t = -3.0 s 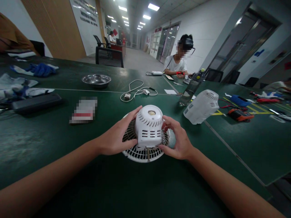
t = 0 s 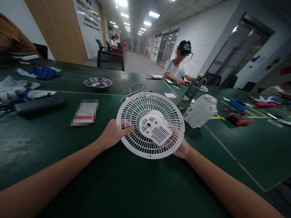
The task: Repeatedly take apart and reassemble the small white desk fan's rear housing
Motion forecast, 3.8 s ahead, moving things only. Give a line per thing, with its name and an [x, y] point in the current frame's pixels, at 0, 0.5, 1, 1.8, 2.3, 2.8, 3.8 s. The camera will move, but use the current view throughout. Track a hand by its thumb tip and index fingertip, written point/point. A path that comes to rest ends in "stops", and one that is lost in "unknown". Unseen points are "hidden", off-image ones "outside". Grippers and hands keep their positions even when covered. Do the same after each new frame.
white round fan grille with motor: [151, 125] [152, 127] [156, 132] [154, 130] [153, 124] [143, 143] [142, 143]
small white vented motor cover: [157, 124] [164, 118] [169, 114] [180, 115] stops
left hand: [135, 127]/[135, 129] [136, 127]/[135, 129] [137, 130]/[136, 131] [137, 130]/[136, 131] [133, 126]/[133, 124] [123, 115]/[127, 119] [128, 120]/[128, 121]

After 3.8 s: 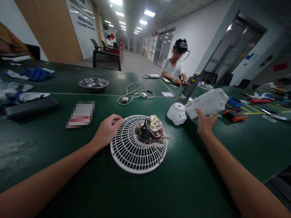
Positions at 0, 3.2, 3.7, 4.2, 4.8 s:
small white vented motor cover: [176, 113] hidden [166, 114] [168, 114] [161, 113]
large white plastic fan body shell: hidden [206, 100] [195, 109] stops

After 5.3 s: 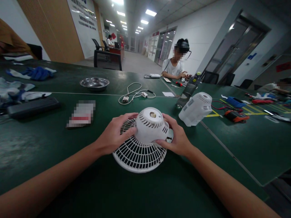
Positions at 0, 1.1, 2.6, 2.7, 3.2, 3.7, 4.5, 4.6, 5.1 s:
small white vented motor cover: [152, 126] [154, 130] [151, 132] [151, 132] [149, 130] stops
left hand: [136, 128]/[137, 115] [145, 146]/[144, 126] [146, 150]/[143, 124] [145, 150]/[143, 124] [140, 140]/[141, 109] [141, 148]/[144, 117] [142, 150]/[144, 118] stops
right hand: [158, 142]/[163, 114] [160, 148]/[163, 115] [156, 151]/[160, 114] [156, 153]/[160, 115] [157, 152]/[159, 118] [157, 149]/[155, 118] [158, 148]/[155, 118] [158, 149]/[155, 119] [159, 152]/[155, 120]

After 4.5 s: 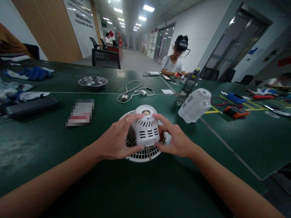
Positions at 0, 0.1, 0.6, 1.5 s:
small white vented motor cover: [146, 125] [147, 126] [147, 128] [153, 121]
left hand: [140, 147]/[142, 115] [140, 149]/[142, 116] [140, 149]/[143, 117] [138, 140]/[141, 116]
right hand: [156, 144]/[153, 114] [157, 145]/[153, 115] [158, 148]/[153, 117] [158, 131]/[158, 113]

